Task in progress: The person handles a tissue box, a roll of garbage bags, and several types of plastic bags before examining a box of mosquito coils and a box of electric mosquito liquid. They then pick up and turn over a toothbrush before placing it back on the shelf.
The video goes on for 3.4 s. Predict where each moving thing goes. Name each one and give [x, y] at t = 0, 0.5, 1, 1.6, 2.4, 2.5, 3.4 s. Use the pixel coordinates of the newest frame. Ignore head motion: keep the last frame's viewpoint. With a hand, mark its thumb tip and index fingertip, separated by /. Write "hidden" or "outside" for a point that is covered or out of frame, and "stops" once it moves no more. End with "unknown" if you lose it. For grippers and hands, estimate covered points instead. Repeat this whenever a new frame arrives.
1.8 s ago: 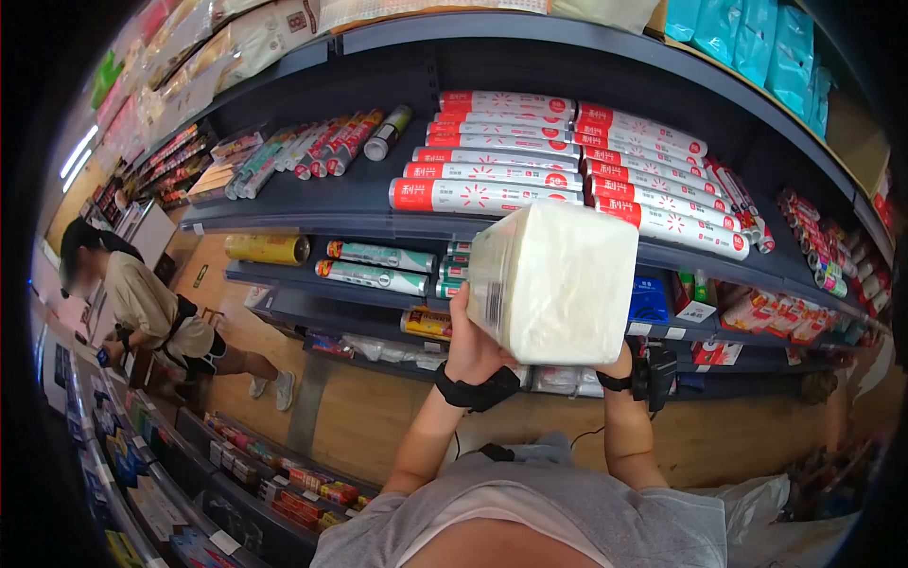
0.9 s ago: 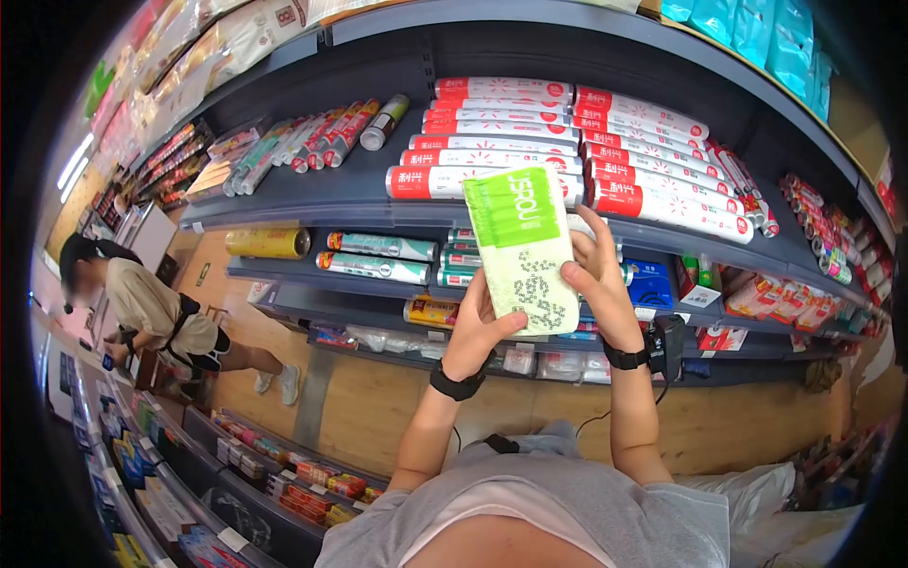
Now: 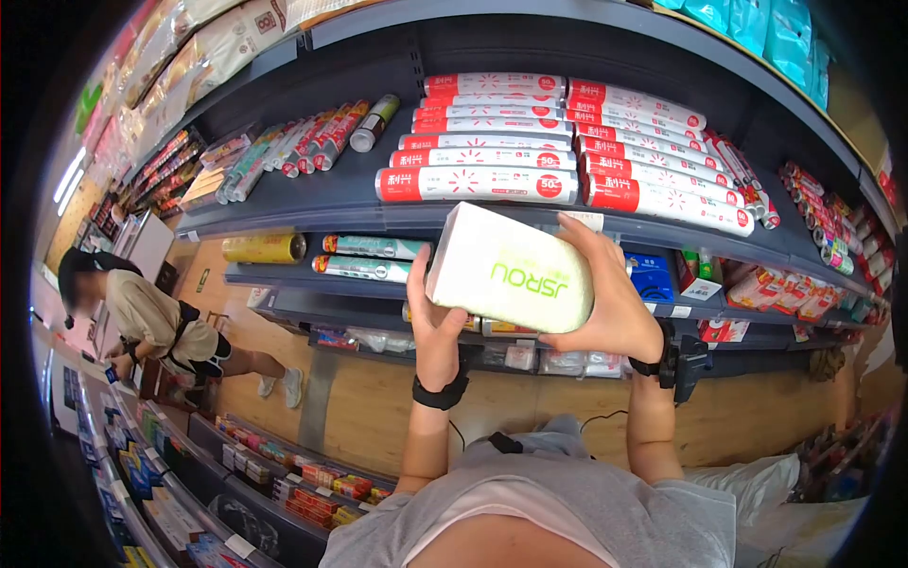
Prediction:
green and white tissue pack: [509, 268] [506, 289] [515, 311] [487, 285] [500, 292] [498, 295] [574, 250]
left hand: [463, 304]/[427, 252] [448, 289]/[441, 258] [456, 288]/[458, 247] [403, 279]/[444, 266] [421, 277]/[462, 260] [419, 280]/[459, 259] [409, 290]/[483, 276]
right hand: [554, 332]/[570, 217] [549, 327]/[552, 231] [539, 293]/[543, 247] [544, 293]/[561, 247] [522, 349]/[566, 270] [526, 351]/[570, 271] [634, 313]/[677, 208]

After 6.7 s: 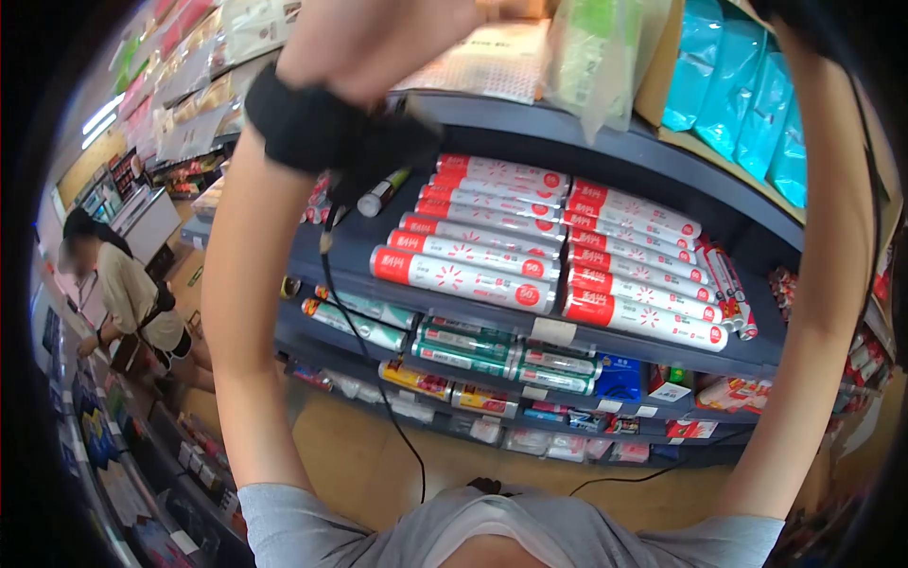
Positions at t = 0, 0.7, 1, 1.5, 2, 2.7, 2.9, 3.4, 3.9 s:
left hand: outside [488, 462]/[502, 453] [471, 487]/[469, 481] [455, 505]/[452, 508] [563, 475]/[555, 474] [582, 469]/[573, 462] [587, 463]/[579, 456] [594, 472]/[587, 465] [575, 421]/[568, 414]

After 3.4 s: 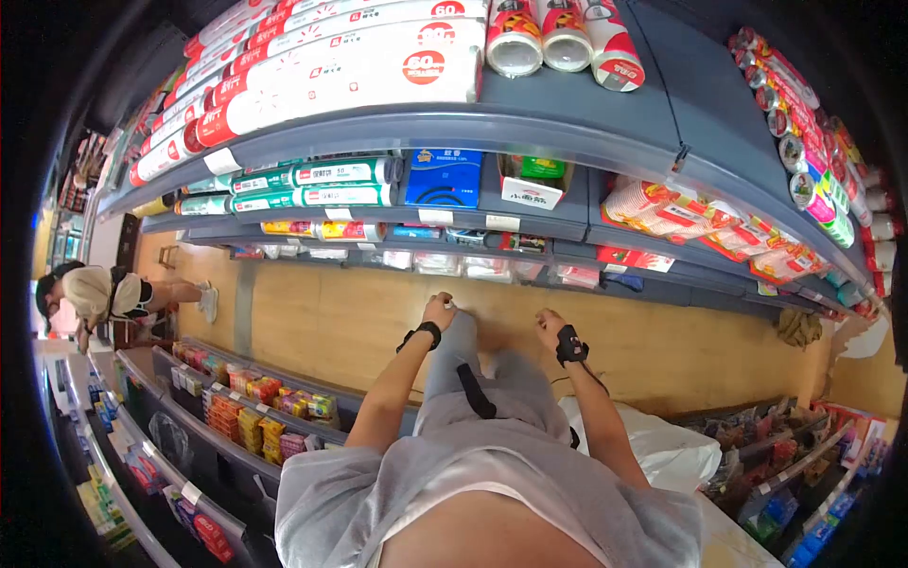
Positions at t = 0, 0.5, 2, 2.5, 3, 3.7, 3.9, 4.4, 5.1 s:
black garbage bag roll with blue and white label: [471, 237] [471, 237] [498, 264] [490, 254] [492, 251] [490, 253] [488, 252] [496, 252] [499, 261]
left hand: [455, 308]/[449, 298] [449, 238]/[440, 229] [477, 278]/[465, 255] [467, 264]/[460, 241] [471, 258]/[464, 236] [471, 261]/[463, 239] [461, 255]/[464, 242] [474, 244]/[494, 246] [494, 265]/[497, 246]
right hand: [537, 322]/[539, 314] [488, 253]/[493, 243] [519, 276]/[535, 260] [507, 266]/[526, 246] [511, 264]/[522, 240] [516, 259]/[521, 242] [510, 263]/[518, 243] [493, 267]/[508, 246] [500, 250]/[503, 231]

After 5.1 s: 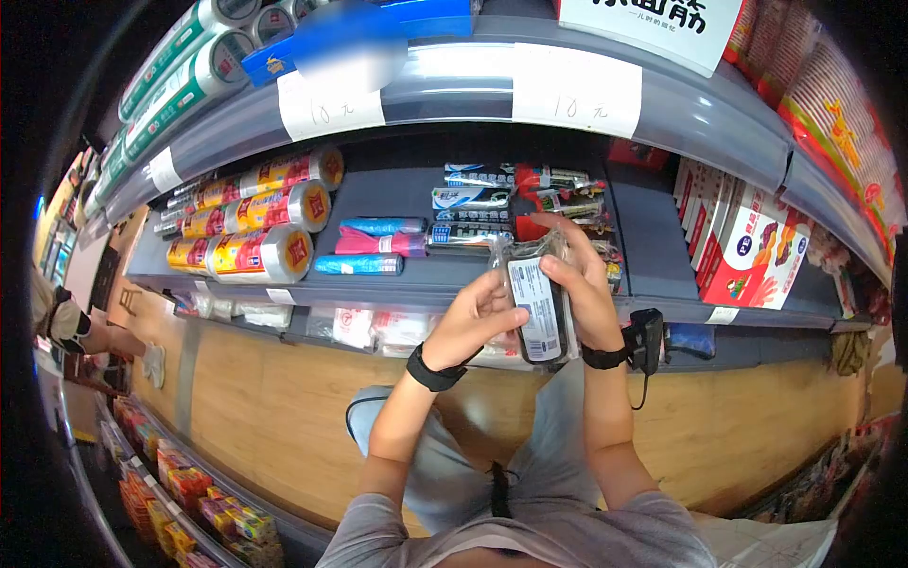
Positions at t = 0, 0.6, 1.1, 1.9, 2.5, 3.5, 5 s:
black garbage bag roll with blue and white label: [535, 302] [518, 260] [545, 254] [551, 252] [543, 264] [519, 258] [410, 264]
left hand: [524, 314]/[526, 268] [507, 286]/[482, 243] [494, 274]/[477, 230] [495, 261]/[506, 236] [518, 279]/[555, 273] [467, 272]/[456, 225] [371, 269]/[362, 236]
right hand: [542, 263]/[543, 218] [554, 311]/[581, 232] [580, 286]/[609, 227] [586, 289]/[625, 226] [543, 300]/[573, 245] [553, 305]/[598, 231] [554, 344]/[562, 317]

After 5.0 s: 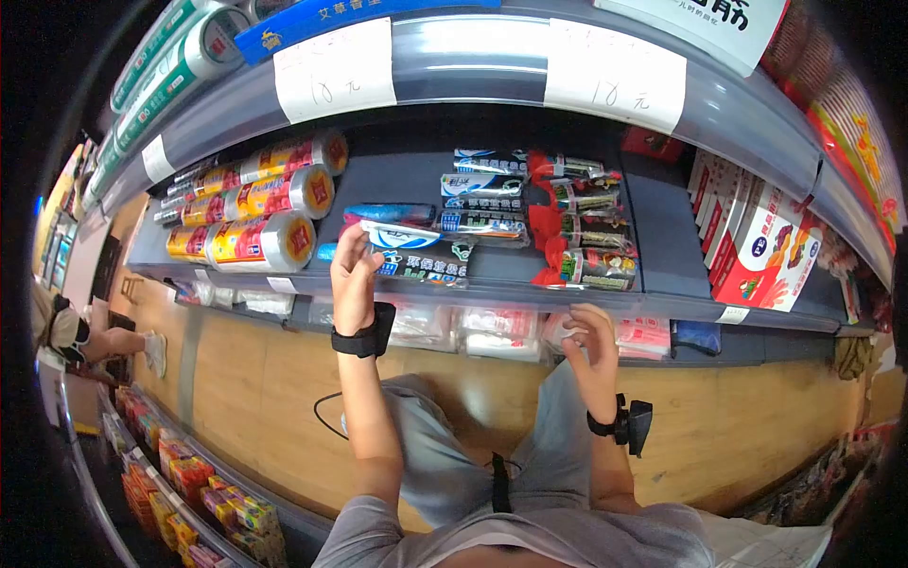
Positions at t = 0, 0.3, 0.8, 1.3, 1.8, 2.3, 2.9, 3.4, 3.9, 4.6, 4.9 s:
black garbage bag roll with blue and white label: [418, 256] [468, 251] [488, 251] [467, 251] stops
black garbage bag roll with red ruffled top: [587, 267] [587, 267] [590, 266] [599, 252] [555, 279] [537, 284] [537, 305] [534, 305] [522, 296] [538, 290] [530, 287]
left hand: [377, 260]/[367, 224] [424, 275]/[419, 230] [450, 264]/[428, 208] [493, 275]/[486, 236] [540, 287]/[537, 238] [518, 282]/[535, 242] [533, 316]/[533, 254] [538, 308]/[535, 258] [525, 291]/[523, 255] [515, 273]/[508, 232] [507, 272]/[520, 243]
right hand: [567, 341]/[575, 313] [581, 343]/[587, 321] [626, 291]/[651, 261] [620, 290]/[646, 246] [547, 339]/[606, 292] [534, 369]/[577, 315] [522, 383]/[560, 323] [522, 373]/[560, 320] [518, 369]/[566, 313] [527, 348]/[565, 311] [532, 352]/[553, 324]

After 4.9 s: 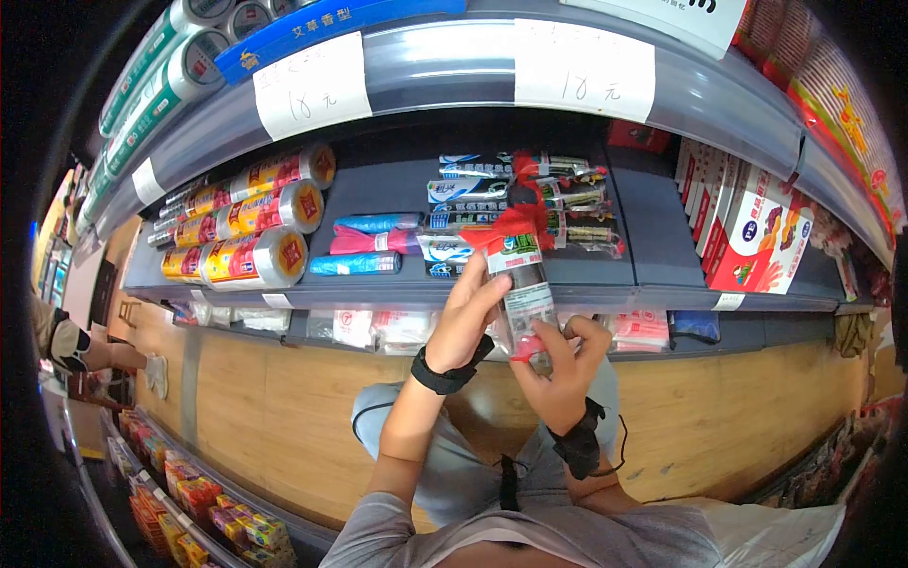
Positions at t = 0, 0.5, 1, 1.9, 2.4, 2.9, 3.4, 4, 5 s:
black garbage bag roll with red ruffled top: [521, 287] [514, 285] [513, 284] [518, 287] [524, 286] [557, 304] [579, 263] [562, 266] [562, 266]
left hand: [495, 273]/[508, 244] [503, 279]/[501, 234] [484, 289]/[498, 240] [514, 312]/[501, 231] [516, 325]/[508, 234] [531, 328]/[537, 258] [435, 248]/[431, 222] [437, 245]/[422, 223] [433, 254]/[421, 231]
right hand: [527, 352]/[545, 321] [524, 359]/[564, 310] [530, 351]/[547, 306] [532, 360]/[549, 311] [571, 343]/[539, 306] [582, 354]/[591, 303] [627, 279]/[624, 241] [588, 252]/[582, 210] [504, 232]/[501, 212]

